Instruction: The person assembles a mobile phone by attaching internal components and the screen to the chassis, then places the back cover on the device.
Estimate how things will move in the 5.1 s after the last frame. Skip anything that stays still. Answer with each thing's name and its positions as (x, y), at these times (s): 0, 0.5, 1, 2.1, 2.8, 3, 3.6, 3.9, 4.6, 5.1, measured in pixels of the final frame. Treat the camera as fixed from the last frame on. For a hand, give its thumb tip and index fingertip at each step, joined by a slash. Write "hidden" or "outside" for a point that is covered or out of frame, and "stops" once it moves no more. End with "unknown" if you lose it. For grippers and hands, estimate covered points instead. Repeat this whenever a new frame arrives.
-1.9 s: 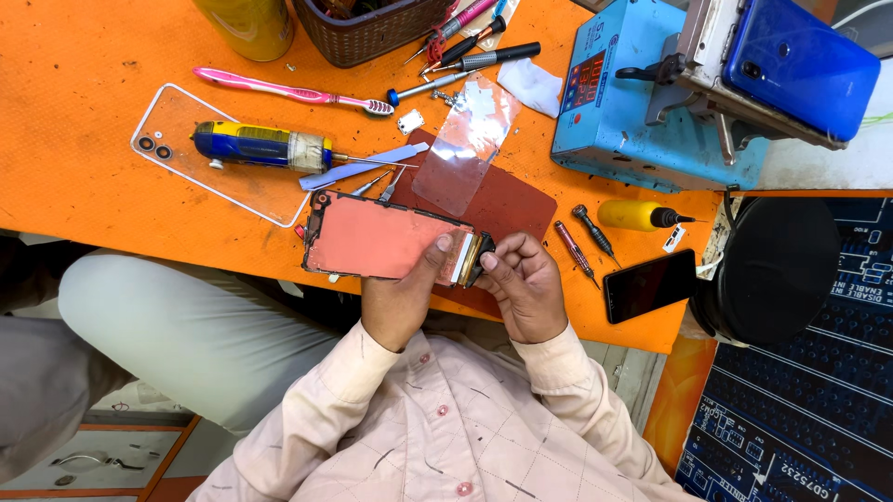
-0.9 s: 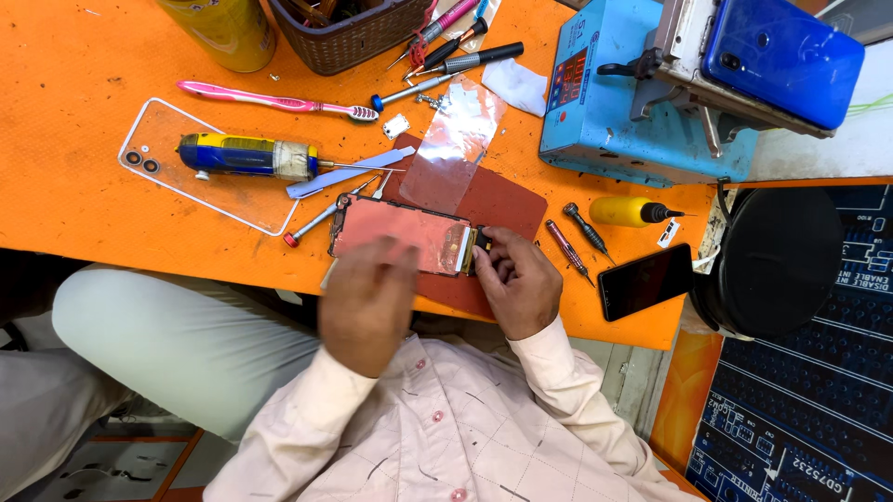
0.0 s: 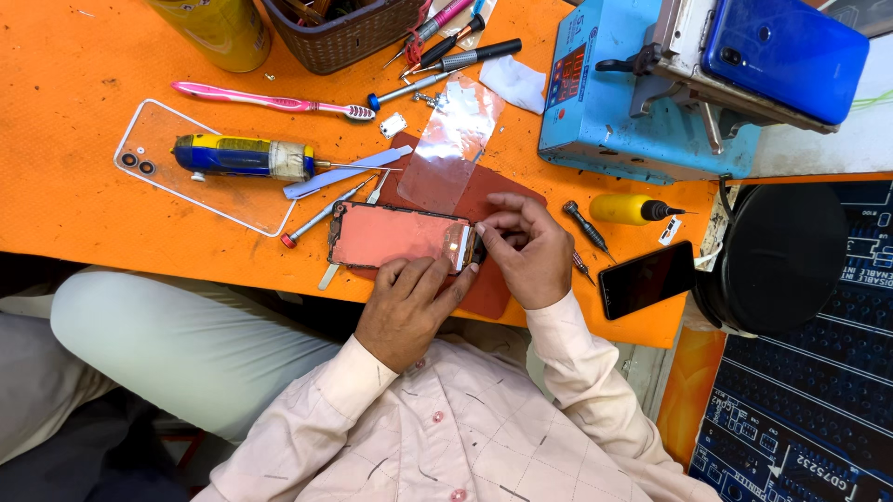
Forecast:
tall yellow spray can: (214, 27) (214, 27) (214, 27) (214, 27) (214, 27) (214, 27) outside outside outside outside
left hand: (444, 301)/(469, 265) (442, 301)/(471, 266) (441, 301)/(469, 266) (184, 42)/outside (192, 58)/outside (196, 69)/(82, 11) outside outside (470, 292)/(477, 251) (473, 297)/(479, 252)
right hand: (482, 227)/(490, 200) (481, 227)/(494, 193) (485, 230)/(502, 191) (500, 258)/(520, 221) (612, 220)/(628, 166) (521, 280)/(531, 239) (501, 262)/(511, 231) (497, 250)/(508, 221) (489, 252)/(499, 213) (484, 233)/(502, 195)

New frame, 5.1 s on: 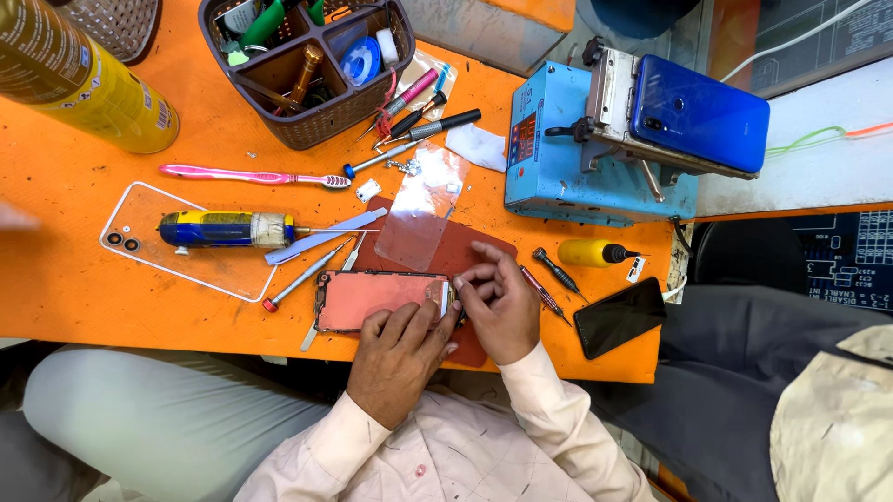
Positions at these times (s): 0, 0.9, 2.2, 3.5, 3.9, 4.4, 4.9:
left hand: (452, 346)/(454, 303) (457, 351)/(450, 303) (421, 340)/(427, 308) (413, 355)/(425, 310) (413, 353)/(425, 308) (425, 344)/(422, 318) (427, 343)/(422, 315)
right hand: (459, 284)/(474, 248) (470, 303)/(461, 280) (465, 323)/(465, 287) (441, 344)/(466, 292) (444, 362)/(467, 309) (476, 352)/(486, 330) (462, 331)/(468, 302)

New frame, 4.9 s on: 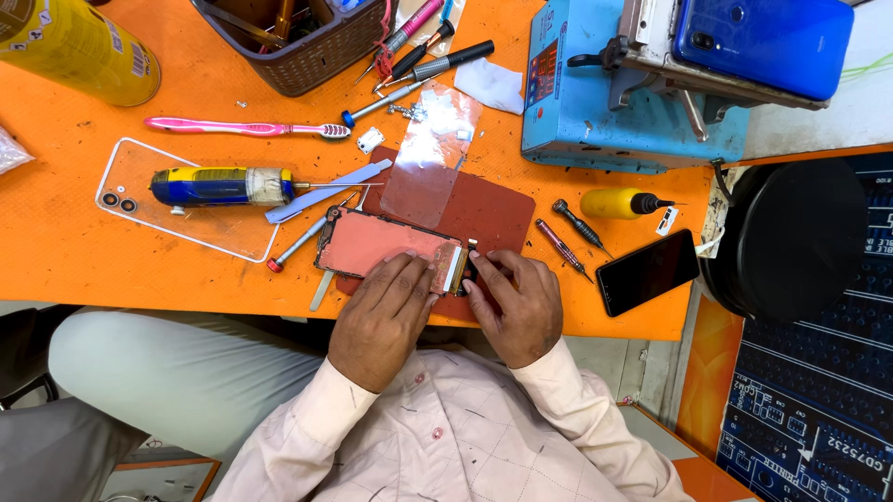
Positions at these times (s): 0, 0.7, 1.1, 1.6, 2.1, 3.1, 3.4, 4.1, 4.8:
metal tweezers: (326, 279) (326, 279) (307, 282) (313, 291) (316, 351) (430, 309) (434, 308) (423, 319) (410, 335)
left hand: (432, 297)/(426, 268) (425, 300)/(425, 277) (319, 298)/(306, 287) (310, 328)/(297, 307) (289, 393)/(274, 385) (450, 284)/(447, 275) (453, 286)/(450, 276) (447, 295)/(444, 286) (439, 309)/(434, 305)
right hand: (470, 285)/(475, 254) (462, 294)/(464, 265) (452, 296)/(466, 266) (451, 289)/(480, 250) (463, 288)/(481, 252) stops

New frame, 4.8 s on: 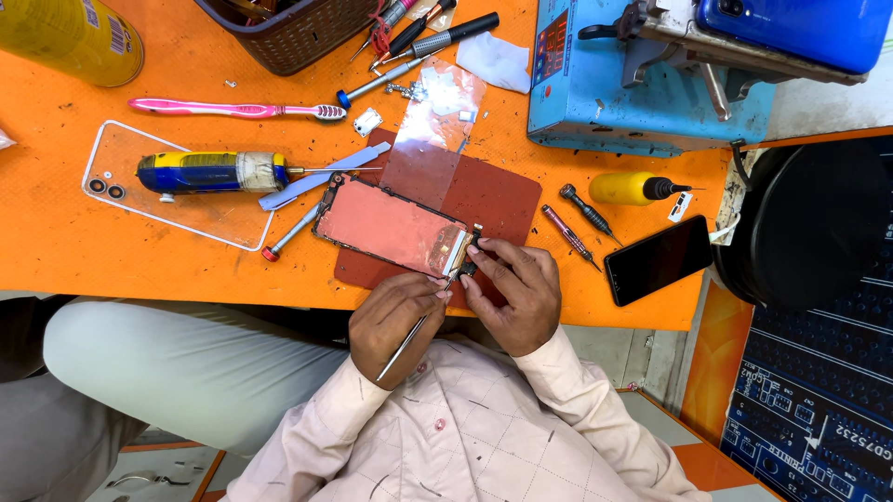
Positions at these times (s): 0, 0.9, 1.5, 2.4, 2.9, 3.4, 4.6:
cracked phone screen with pink backing: (395, 229) (398, 223) (401, 226) (388, 234) (390, 235) (420, 247) (418, 280)
metal tweezers: (410, 336) (436, 309) (420, 323) outside outside stops
left hand: (443, 302)/(437, 298) (440, 271)/(441, 263) (409, 300)/(422, 270) outside (300, 237)/(279, 184) (416, 279)/(429, 205) (438, 299)/(440, 315)
right hand: (470, 281)/(475, 250) (470, 280)/(478, 250) (472, 278)/(494, 243) (434, 286)/(457, 223) (437, 281)/(454, 204) (486, 266)/(539, 191) (531, 295)/(548, 312)

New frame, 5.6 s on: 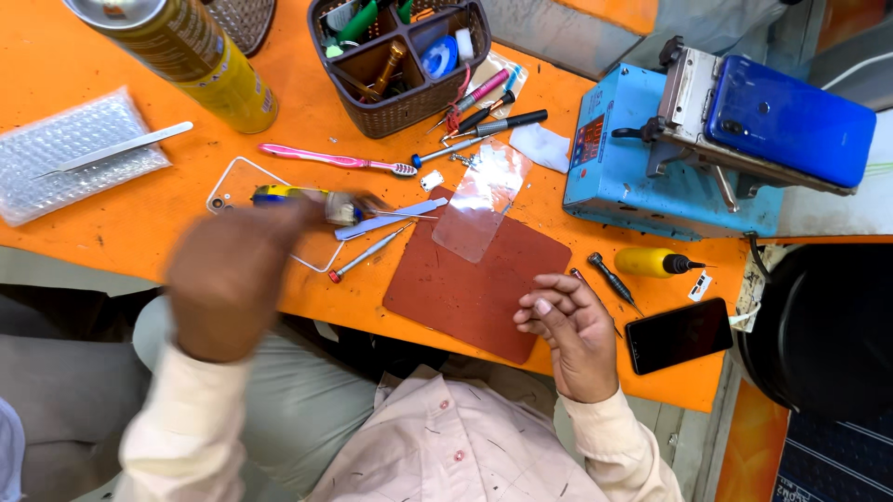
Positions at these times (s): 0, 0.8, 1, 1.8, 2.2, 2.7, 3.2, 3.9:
cracked phone screen with pink backing: hidden (199, 160) (196, 161) (183, 170) stops
blue smartphone: (790, 123) (790, 123) (802, 116) (796, 112) (798, 117) (788, 102) (787, 102) (635, 267)
left hand: (293, 227)/(309, 199) (197, 156)/(185, 133) (195, 179)/(186, 154) (384, 282)/(387, 266) (429, 306)/(435, 288) (440, 320)/(445, 303) (420, 309)/(420, 288) (413, 309)/(414, 289)
right hand: (542, 305)/(541, 282) (712, 209)/(801, 148) (706, 175)/(831, 90) (723, 174)/(819, 93) (769, 168)/(829, 89) (696, 173)/(813, 86) (704, 165)/(802, 90) (656, 281)/(660, 279)

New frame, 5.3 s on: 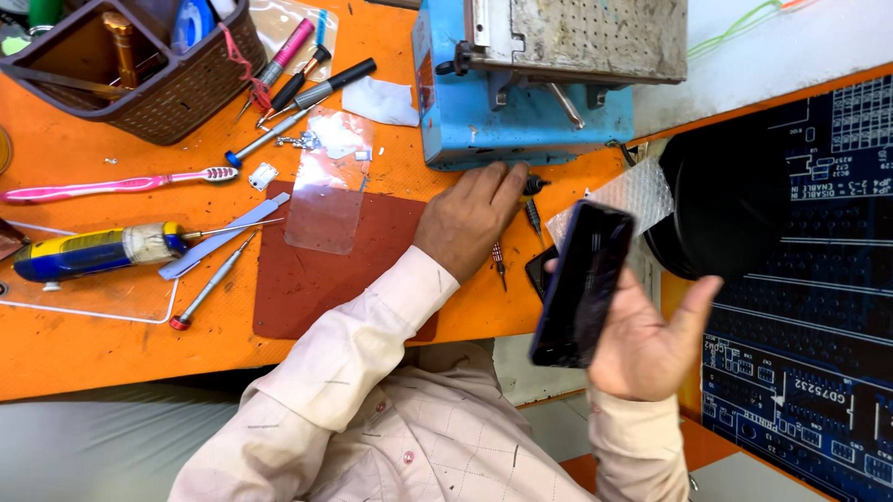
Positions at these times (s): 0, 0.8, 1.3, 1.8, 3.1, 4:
blue smartphone: (582, 284) (428, 306) (357, 269) (357, 271) (349, 271) (350, 273)
left hand: (512, 203)/(520, 165) (363, 303)/(359, 253) (303, 291)/(297, 260) (299, 283)/(299, 259) stops
right hand: (729, 287)/(593, 238) (501, 290)/(436, 261) (378, 289)/(360, 253) (339, 308)/(334, 268) (321, 303)/(314, 271) (332, 295)/(321, 273)

